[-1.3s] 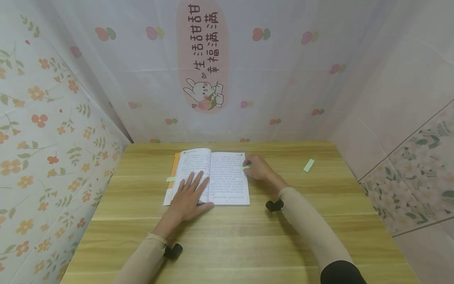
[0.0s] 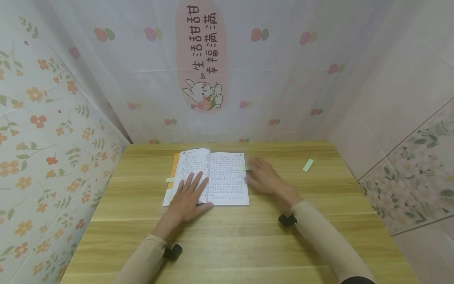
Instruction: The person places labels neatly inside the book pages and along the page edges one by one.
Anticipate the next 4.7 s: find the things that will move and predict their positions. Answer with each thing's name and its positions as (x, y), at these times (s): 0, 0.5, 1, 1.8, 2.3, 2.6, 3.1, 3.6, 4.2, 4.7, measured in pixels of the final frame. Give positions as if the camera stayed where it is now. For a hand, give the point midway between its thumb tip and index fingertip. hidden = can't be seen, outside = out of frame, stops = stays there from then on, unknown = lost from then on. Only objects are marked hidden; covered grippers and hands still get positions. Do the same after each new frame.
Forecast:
right hand: (249, 170) (244, 175) (242, 177) (240, 176) (241, 175) (243, 174) (246, 175) (246, 175) (249, 180) (248, 193)

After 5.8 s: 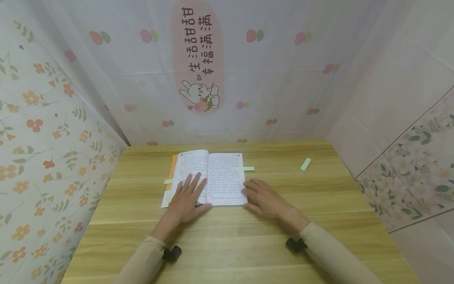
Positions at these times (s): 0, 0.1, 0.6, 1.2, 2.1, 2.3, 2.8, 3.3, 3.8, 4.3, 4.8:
pale green sticky label: (245, 168) (245, 168) (245, 168) (245, 168) (245, 164) (243, 158) (227, 151) (213, 154) (198, 157) (185, 161) (173, 163)
right hand: (246, 199) (246, 199) (246, 200) (246, 196) (240, 189) (237, 188) (227, 189) (219, 189) (212, 192) (210, 196) (210, 199)

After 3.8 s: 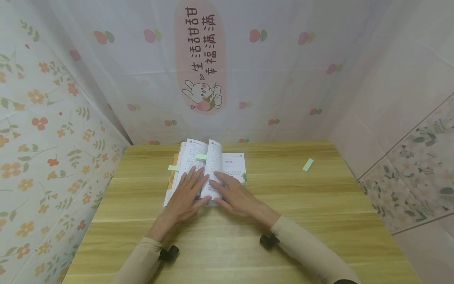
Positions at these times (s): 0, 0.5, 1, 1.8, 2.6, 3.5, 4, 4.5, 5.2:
pale green sticky label: (201, 156) (188, 160) (175, 162) (175, 167) stops
right hand: (214, 191) (212, 195) (212, 199) (214, 200) (239, 191) (271, 179) (291, 172) (304, 167) (310, 163)

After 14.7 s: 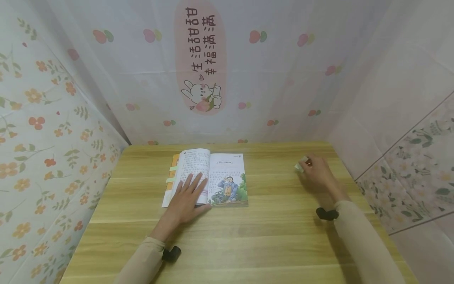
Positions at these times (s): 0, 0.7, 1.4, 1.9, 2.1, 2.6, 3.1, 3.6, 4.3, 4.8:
pale green sticky label: (300, 166) (291, 167) (282, 168) (277, 168) (275, 169) (271, 169) (269, 170) (264, 170) (257, 173) (252, 174)
right hand: (304, 162) (295, 165) (284, 168) (278, 168) (276, 168) (272, 170) (270, 171) (265, 172) (258, 174) (254, 176)

